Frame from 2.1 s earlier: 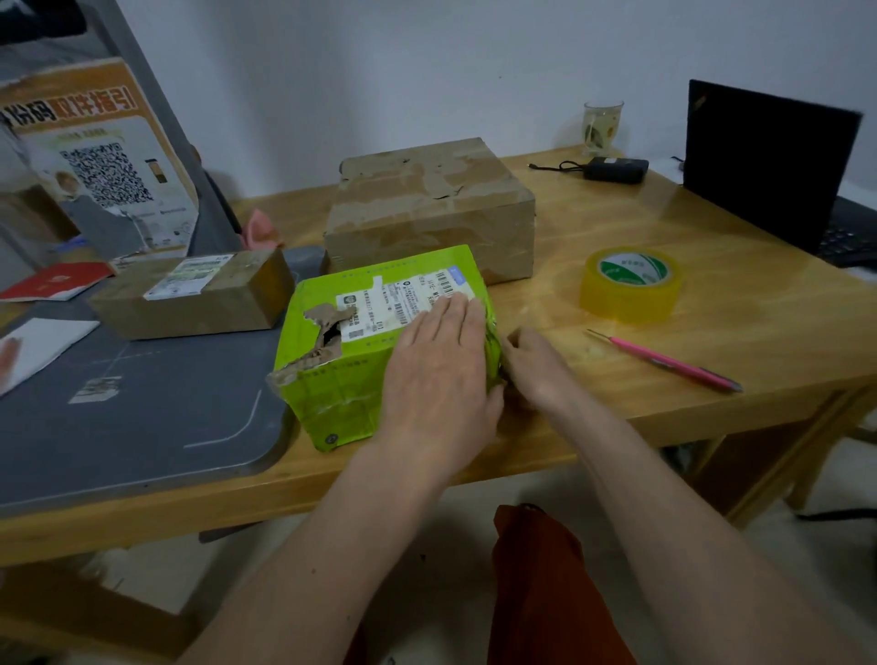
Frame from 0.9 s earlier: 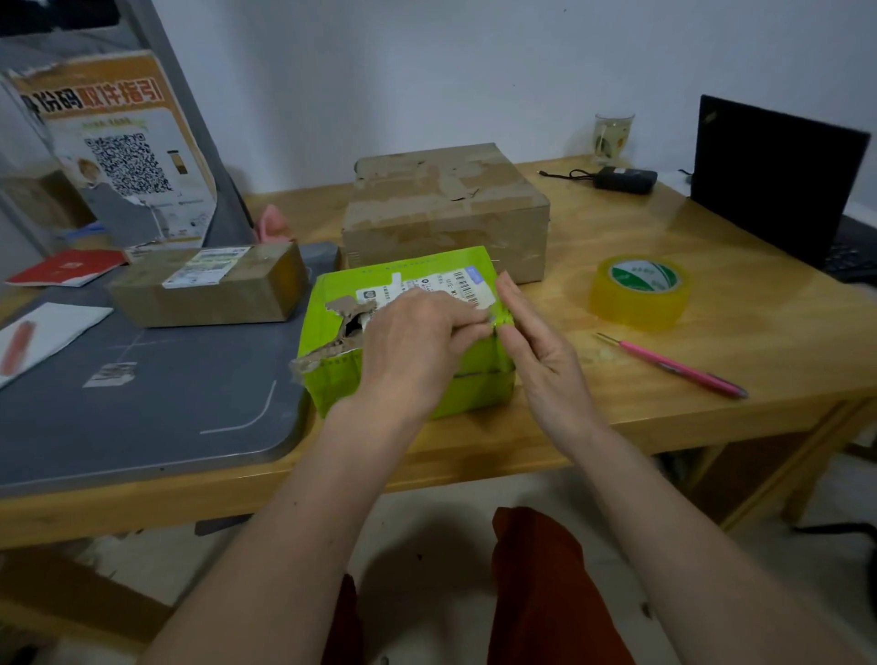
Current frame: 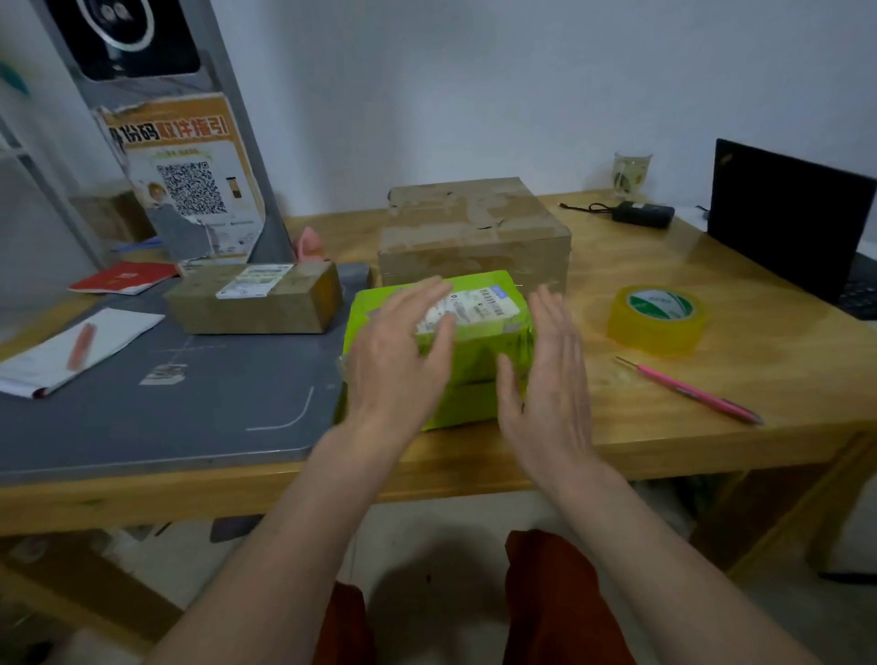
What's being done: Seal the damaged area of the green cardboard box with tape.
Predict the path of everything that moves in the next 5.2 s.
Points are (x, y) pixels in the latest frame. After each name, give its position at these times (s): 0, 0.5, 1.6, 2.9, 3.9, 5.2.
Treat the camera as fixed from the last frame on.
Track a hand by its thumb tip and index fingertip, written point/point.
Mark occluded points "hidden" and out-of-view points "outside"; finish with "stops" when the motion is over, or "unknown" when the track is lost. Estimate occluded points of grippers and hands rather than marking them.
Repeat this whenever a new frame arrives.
green cardboard box: (441, 348) (445, 347) (458, 363) (460, 363) (456, 369) (466, 367)
left hand: (448, 313)/(445, 279) (398, 328)/(388, 320) (431, 416)/(464, 396) (469, 389)/(468, 384) (457, 388)/(440, 389) (464, 340)/(461, 318)
right hand: (509, 352)/(529, 298) (513, 359)/(470, 320) (495, 350)/(485, 322) (528, 342)/(517, 349) (446, 341)/(435, 341) (480, 330)/(473, 323)

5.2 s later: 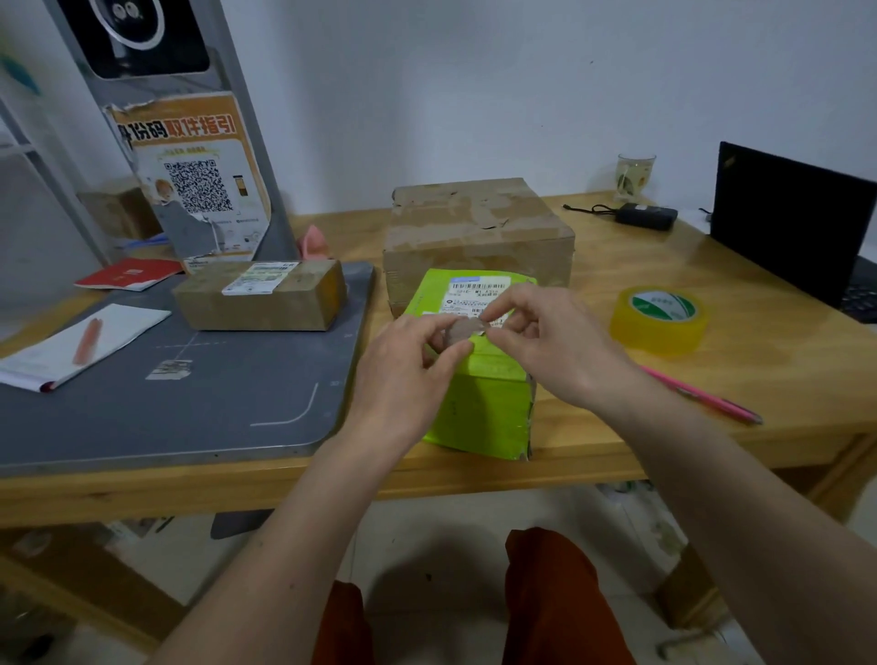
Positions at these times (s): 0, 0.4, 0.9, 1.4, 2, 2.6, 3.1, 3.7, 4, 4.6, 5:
green cardboard box: (470, 365) (473, 365) (472, 366) (463, 359) (465, 355) (461, 347) (458, 348) (445, 346) stops
left hand: (469, 337)/(466, 316) (464, 328)/(461, 351) (473, 340)/(474, 348) (481, 387)/(473, 356) (521, 386)/(489, 318) (523, 376)/(529, 345) (537, 355)/(529, 325) (633, 395)/(619, 338) (643, 354)/(615, 305) (625, 337)/(624, 324) (620, 319)/(631, 319)
right hand: (484, 328)/(478, 320) (492, 330)/(486, 344) (504, 337)/(484, 343) (505, 333)/(487, 336) (537, 309)/(541, 302) (530, 336)/(508, 314) (526, 350)/(517, 308) (685, 343)/(670, 320) (701, 345)/(687, 305) (663, 344)/(662, 318) (656, 336)/(663, 319)

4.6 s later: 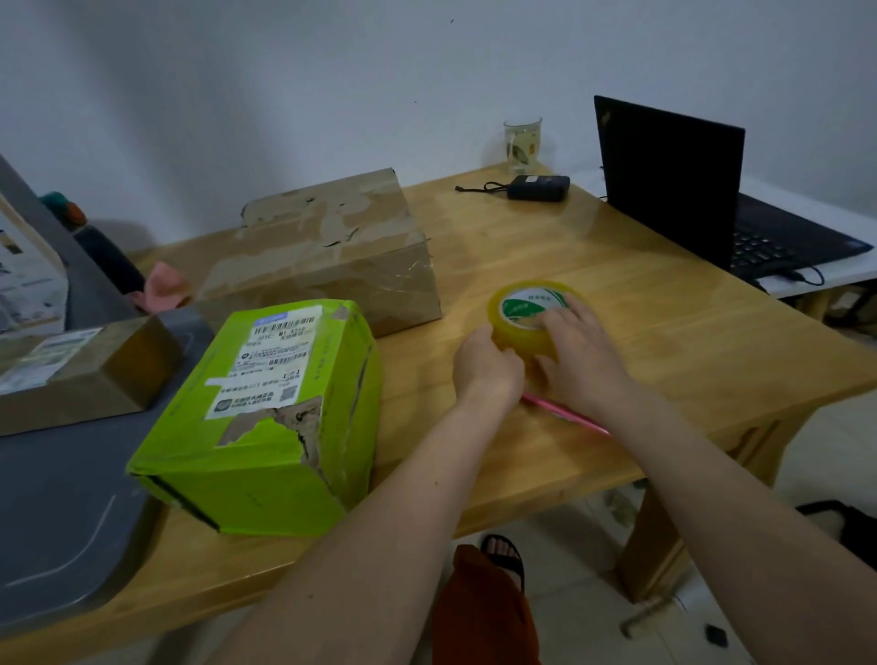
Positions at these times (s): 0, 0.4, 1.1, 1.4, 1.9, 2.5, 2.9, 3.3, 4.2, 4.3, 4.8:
roll of yellowish clear tape: (534, 322) (539, 328) (492, 363) (459, 408) (494, 432) (486, 432) (493, 474) (449, 478) (533, 322) (528, 319) (518, 323)
pink utility knife: (567, 415) (567, 415) (567, 415) (567, 415) (567, 415) (567, 415) (567, 415) (567, 415) (567, 415) (567, 415) (542, 404)
left hand: (498, 351)/(500, 333) (487, 334)/(496, 333) (436, 347)/(438, 333) (387, 384)/(393, 382) (422, 422)/(428, 393) (446, 453)/(464, 445) (451, 396)/(443, 388) (393, 305)/(393, 318) (404, 387)/(402, 388) (406, 391)/(403, 379) (410, 420)/(398, 407)
right hand: (539, 353)/(536, 321) (525, 349)/(532, 326) (474, 392)/(491, 373) (438, 442)/(455, 416) (475, 467)/(494, 445) (477, 451)/(489, 425) (465, 448)/(488, 421) (399, 561)/(431, 522) (519, 346)/(525, 298) (518, 346)/(521, 300) (530, 400)/(554, 392)

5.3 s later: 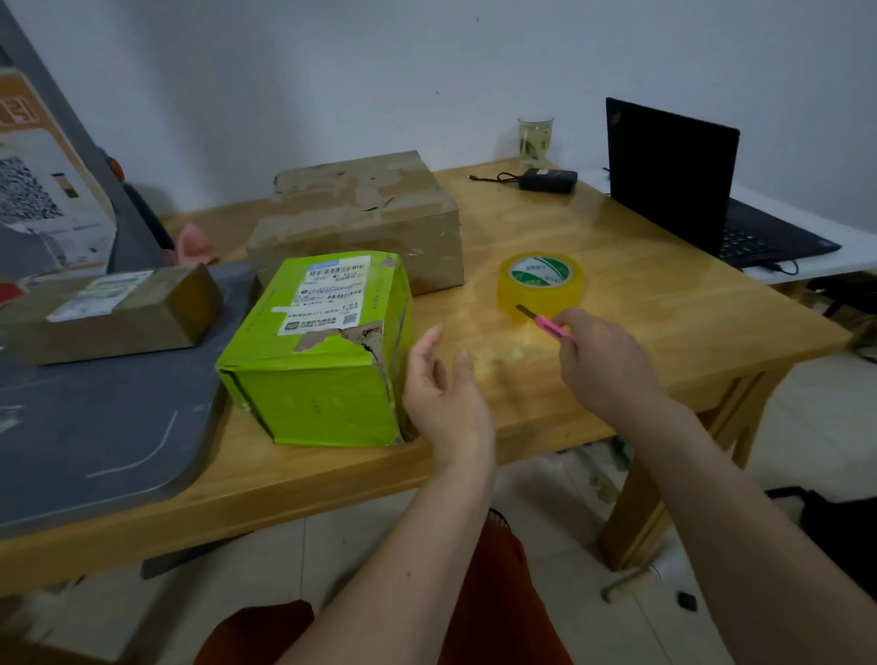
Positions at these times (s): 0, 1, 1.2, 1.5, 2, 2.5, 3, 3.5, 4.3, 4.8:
pink utility knife: (555, 329) (548, 287) (604, 351) stops
strip of clear tape: hidden hidden (481, 351) (494, 349) (431, 382) (325, 338) (330, 326) (339, 332) (363, 337) (347, 343)
left hand: (460, 355)/(443, 328) (456, 364)/(444, 341) (458, 365)/(445, 341) (468, 354)/(463, 321) (389, 359)/(392, 345) (259, 304)/(246, 299) (272, 289)/(275, 311) (285, 309)/(286, 328) (398, 360)/(373, 350) (362, 358)/(310, 313)
right hand: (565, 330)/(554, 319) (561, 298)/(553, 282) (584, 338)/(587, 333) (550, 305)/(545, 311) (464, 392)/(471, 387) (380, 332)/(376, 344) (375, 305)/(376, 310) (380, 308)/(400, 297) (384, 317)/(397, 313) (387, 313)/(399, 315)

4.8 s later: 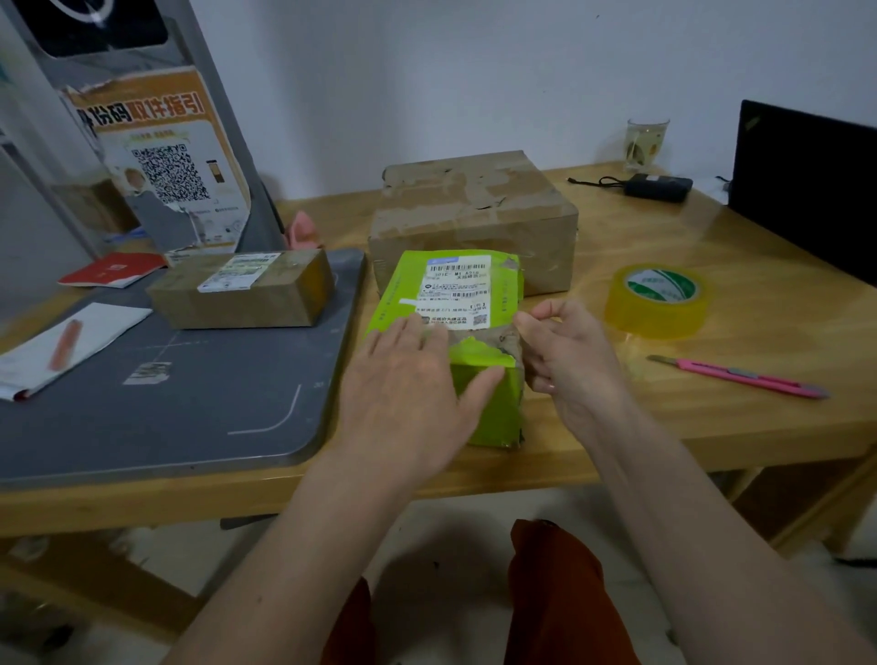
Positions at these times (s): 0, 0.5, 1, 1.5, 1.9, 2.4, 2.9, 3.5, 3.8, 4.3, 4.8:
roll of yellowish clear tape: (658, 299) (658, 299) (658, 299) (658, 299) (658, 299) (654, 299) (660, 294) (688, 329) (669, 427) (541, 558) (435, 436)
strip of clear tape: (480, 340) (499, 342) hidden hidden hidden hidden hidden hidden hidden hidden hidden
left hand: (504, 357)/(444, 307) (545, 401)/(515, 297) (514, 379)/(531, 293) (491, 387)/(464, 303) (593, 406)/(548, 298) (620, 394)/(574, 325) (614, 376)/(566, 319) (768, 235)/(622, 164) (661, 356)/(605, 272) (536, 461)/(531, 431) (340, 361)/(340, 359)
right hand: (518, 314)/(533, 317) (516, 340)/(523, 343) (511, 377)/(516, 326) (511, 361)/(493, 339) (587, 348)/(586, 314) (651, 321)/(669, 290) (628, 315)/(622, 318) (688, 235)/(675, 214) (640, 324)/(617, 324) (528, 449)/(481, 408) (432, 544)/(509, 370)

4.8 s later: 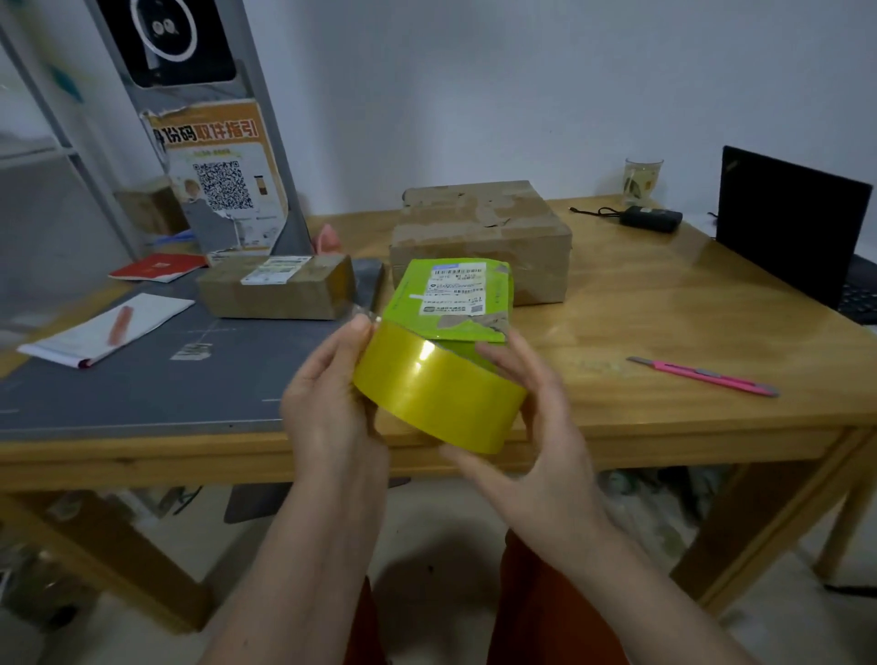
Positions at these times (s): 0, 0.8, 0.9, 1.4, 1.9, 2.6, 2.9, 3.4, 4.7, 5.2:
roll of yellowish clear tape: (441, 387) (604, 295) (586, 294) (541, 274) (541, 276) (552, 286) (561, 332) (558, 328) (508, 243) (578, 318)
left hand: (371, 325)/(371, 325) (410, 269)/(415, 287) (409, 270)/(411, 291) (405, 289)/(396, 302) (432, 299)/(426, 269) (515, 342)/(466, 292) (515, 340)/(485, 298) (506, 348)/(420, 314) (426, 310)/(429, 274) (430, 311)/(428, 269)
right hand: (436, 455)/(499, 330) (622, 285)/(627, 277) (602, 278)/(608, 276) (575, 262)/(583, 240) (572, 259)/(576, 235) (563, 284)/(572, 254) (562, 341)/(571, 319) (561, 336)/(571, 312) (534, 230)/(550, 195) (594, 313)/(591, 296)

